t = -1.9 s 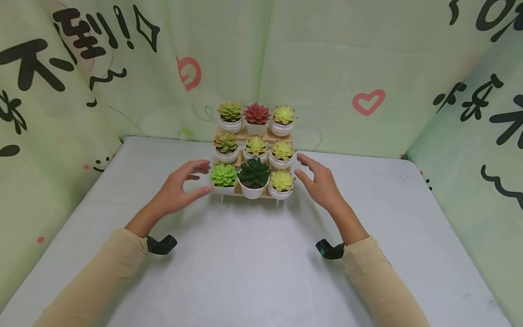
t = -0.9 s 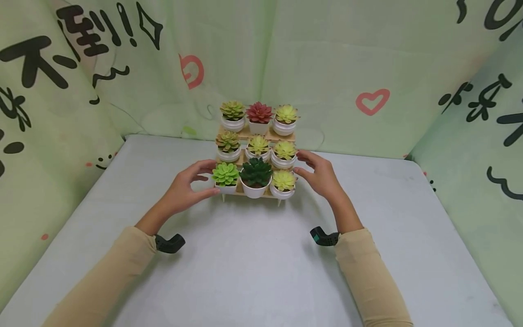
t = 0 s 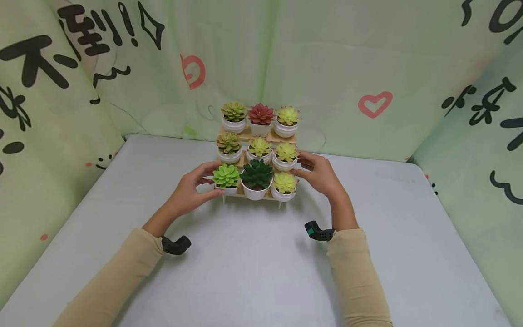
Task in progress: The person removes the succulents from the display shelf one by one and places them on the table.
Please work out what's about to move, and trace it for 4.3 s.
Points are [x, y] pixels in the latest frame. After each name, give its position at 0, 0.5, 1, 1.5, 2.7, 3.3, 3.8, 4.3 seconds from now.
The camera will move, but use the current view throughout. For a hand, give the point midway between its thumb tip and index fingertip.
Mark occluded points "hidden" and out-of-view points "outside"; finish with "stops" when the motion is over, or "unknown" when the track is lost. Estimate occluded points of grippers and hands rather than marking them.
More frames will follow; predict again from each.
bright green succulent in square white pot: [226, 179] [226, 179] [225, 179] [221, 180] [206, 177] [203, 177] [200, 175] [199, 174]
left hand: [231, 178] [229, 178] [228, 177] [223, 178] [210, 175] [207, 175] [204, 172] [205, 171]

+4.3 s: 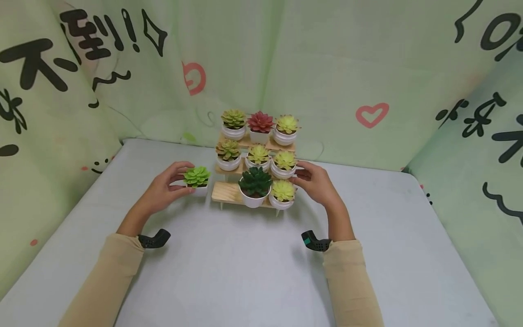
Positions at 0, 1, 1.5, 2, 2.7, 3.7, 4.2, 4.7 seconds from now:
bright green succulent in square white pot: [197, 180] [201, 186] [202, 184] [203, 184] [205, 179] [208, 168] [208, 162] [209, 160]
left hand: [203, 177] [209, 185] [210, 185] [211, 185] [213, 180] [218, 168] [219, 163] [221, 160]

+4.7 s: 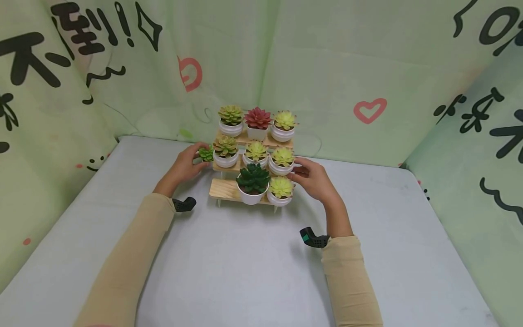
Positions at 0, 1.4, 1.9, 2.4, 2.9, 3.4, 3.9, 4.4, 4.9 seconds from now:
left hand: [218, 157] [211, 156] [211, 156] [216, 154] [222, 154] [224, 153] [228, 154] [230, 153] [232, 152]

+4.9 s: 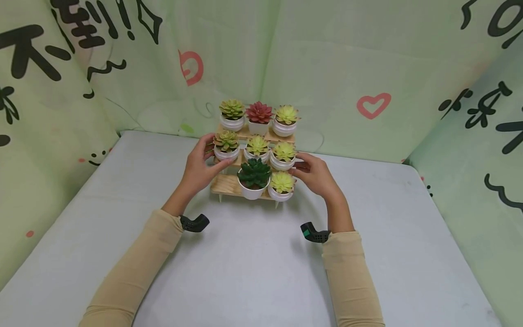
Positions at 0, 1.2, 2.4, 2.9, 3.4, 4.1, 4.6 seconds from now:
brownish-green succulent in round white pot: [226, 146] [217, 146] [198, 150] [197, 153] [197, 157] [198, 165] [199, 168]
left hand: [233, 148] [224, 147] [205, 151] [204, 153] [204, 157] [207, 164] [207, 167]

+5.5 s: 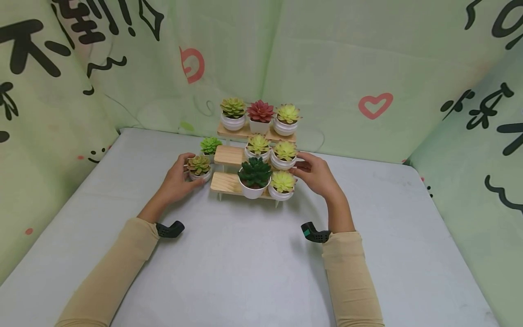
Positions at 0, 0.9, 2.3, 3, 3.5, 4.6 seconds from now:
left hand: [208, 167] [210, 166] [215, 150] [219, 137] [224, 130] [236, 115]

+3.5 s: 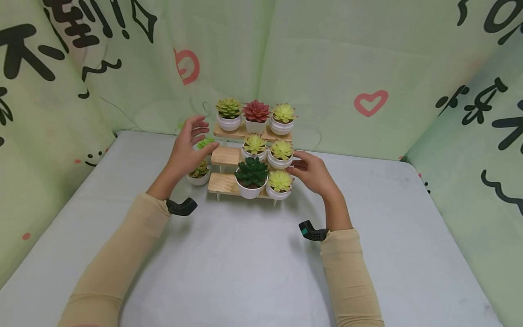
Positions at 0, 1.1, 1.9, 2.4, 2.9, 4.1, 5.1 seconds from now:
olive green succulent in round white pot: [229, 114] [229, 114] [228, 113] [228, 113] [219, 118] [193, 142] [194, 148]
left hand: [220, 131] [232, 116] [237, 113] [235, 113] [227, 118] [201, 141] [201, 147]

